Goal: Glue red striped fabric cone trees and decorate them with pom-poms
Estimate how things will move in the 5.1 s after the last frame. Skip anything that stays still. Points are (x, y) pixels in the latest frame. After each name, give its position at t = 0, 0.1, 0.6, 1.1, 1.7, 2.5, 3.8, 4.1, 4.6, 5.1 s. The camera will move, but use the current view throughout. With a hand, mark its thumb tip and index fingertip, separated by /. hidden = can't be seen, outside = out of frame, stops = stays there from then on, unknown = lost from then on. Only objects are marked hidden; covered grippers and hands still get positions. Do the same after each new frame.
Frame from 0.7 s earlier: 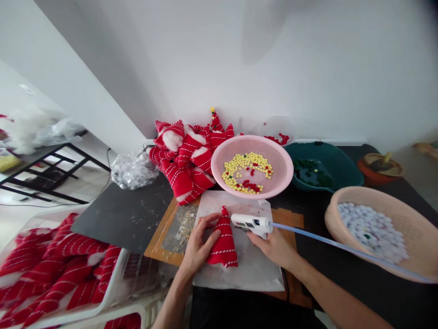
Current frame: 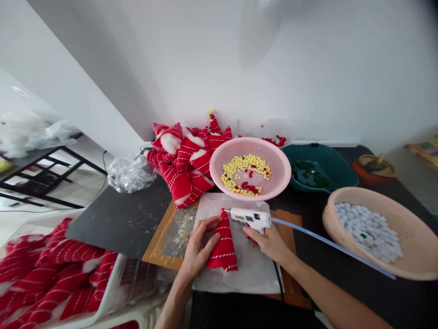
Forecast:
white hot glue gun: (253, 219) (250, 219) (249, 219) (249, 219) (267, 222) (285, 225) (266, 227) (256, 243) stops
left hand: (218, 234)/(220, 219) (217, 234)/(219, 219) (218, 233)/(219, 220) (218, 233)/(219, 220) (221, 229)/(220, 209) (203, 245)/(207, 238) (208, 250)/(212, 246) (209, 256)/(214, 256) stops
right hand: (244, 227)/(245, 227) (243, 227)/(243, 227) (243, 227)/(243, 230) (244, 227)/(244, 228) (253, 227)/(252, 230) (269, 229)/(266, 231) (257, 238)/(255, 238) (249, 259)/(253, 264) (247, 260)/(252, 267) (247, 260)/(251, 263)

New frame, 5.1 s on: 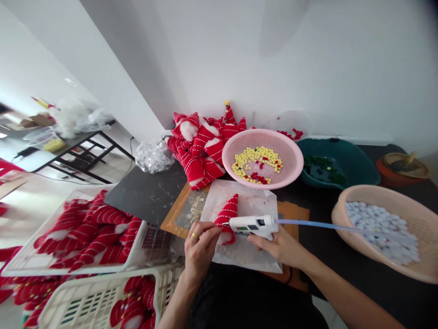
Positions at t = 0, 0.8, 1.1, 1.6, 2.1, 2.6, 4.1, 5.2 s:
white hot glue gun: (257, 225) (267, 216) (261, 218) (258, 220) (264, 217) (266, 215) (259, 222) (265, 214)
left hand: (217, 231)/(223, 231) (216, 234)/(223, 235) (217, 236)/(223, 237) (217, 236)/(222, 237) (216, 237)/(222, 238) (213, 234)/(216, 236) (207, 231)/(207, 232) (212, 232)/(214, 234)
right hand: (249, 237)/(252, 241) (260, 225)/(262, 238) (253, 229)/(259, 239) (251, 230)/(259, 238) (257, 228)/(264, 242) (258, 223)/(262, 234) (252, 231)/(254, 234) (257, 222)/(259, 233)

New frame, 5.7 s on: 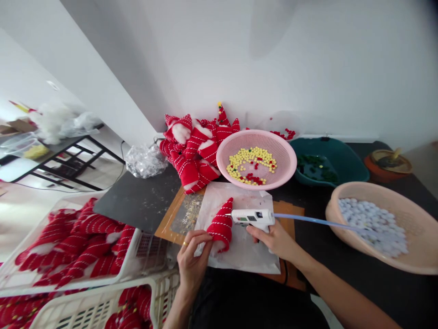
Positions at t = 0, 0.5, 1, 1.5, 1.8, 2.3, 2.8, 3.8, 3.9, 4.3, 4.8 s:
white hot glue gun: (256, 218) (256, 220) (264, 213) (257, 213) (257, 213) (259, 215) (262, 210) (261, 211) (261, 212) (279, 212) (301, 215)
left hand: (209, 238)/(212, 240) (209, 238)/(211, 240) (212, 241)/(214, 243) (218, 243)/(221, 245) (219, 245)/(222, 247) (218, 244)/(221, 245) (220, 246)/(224, 249) (219, 247)/(224, 249) (219, 247)/(223, 249) (215, 240)/(219, 243) (212, 238)/(213, 239)
right hand: (249, 228)/(253, 236) (249, 229)/(256, 237) (256, 219)/(256, 234) (249, 221)/(253, 232) (249, 221)/(255, 231) (251, 223)/(258, 236) (253, 215)/(255, 225) (252, 218)/(257, 227) (252, 219)/(257, 230) (266, 221)/(267, 222) (292, 210)/(294, 206)

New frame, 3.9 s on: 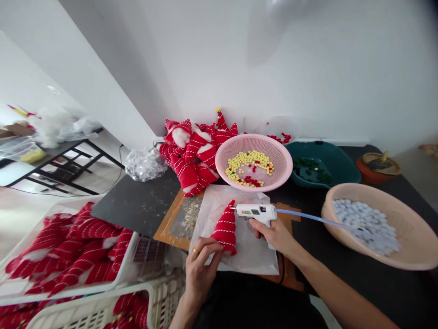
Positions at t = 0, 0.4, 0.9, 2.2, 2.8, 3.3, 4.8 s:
red striped fabric cone tree: (226, 229) (224, 229) (222, 229) (223, 229) (222, 236) (222, 237) (223, 226)
white hot glue gun: (259, 213) (276, 211) (296, 214) (289, 215) stops
left hand: (218, 248)/(222, 250) (215, 242)/(218, 244) (211, 240)/(213, 240) (213, 240)/(216, 241) (214, 239)/(219, 241) (215, 240)/(219, 242) (212, 239)/(214, 232)
right hand: (250, 220)/(255, 231) (264, 222)/(265, 223) (288, 211)/(291, 207) (236, 158)/(238, 155) (222, 229)/(216, 229) (225, 227)/(219, 235) (334, 172)/(314, 172)

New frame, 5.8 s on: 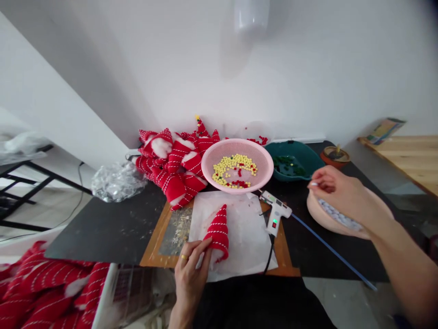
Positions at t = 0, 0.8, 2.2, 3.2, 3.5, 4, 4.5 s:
red striped fabric cone tree: (218, 233) (219, 242) (217, 235) (214, 234) (214, 235) (219, 236) (220, 236)
yellow pom-pom: hidden hidden hidden hidden (221, 232) (230, 235) (230, 235)
left hand: (207, 249)/(211, 241) (210, 250)/(214, 241) (204, 251)/(205, 246) (202, 247)/(202, 243) (202, 248)/(202, 244) (210, 251)/(212, 247) (213, 253)/(215, 249)

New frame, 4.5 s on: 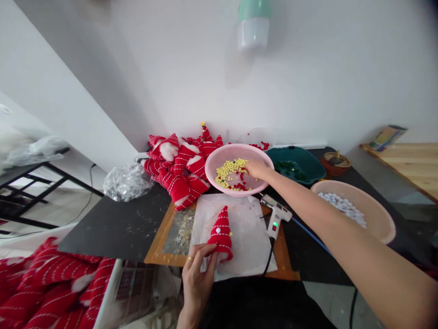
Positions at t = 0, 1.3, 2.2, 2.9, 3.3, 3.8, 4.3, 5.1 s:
green pom-pom: hidden hidden hidden (230, 216) (223, 222) (224, 224) (229, 224) (229, 224)
right hand: (239, 170)/(239, 168) (244, 191)/(235, 184) (279, 164)/(280, 160) (234, 217)/(228, 216) (227, 223)/(221, 222) (229, 220)/(224, 222) (231, 207)/(225, 210) (233, 210)/(225, 206)

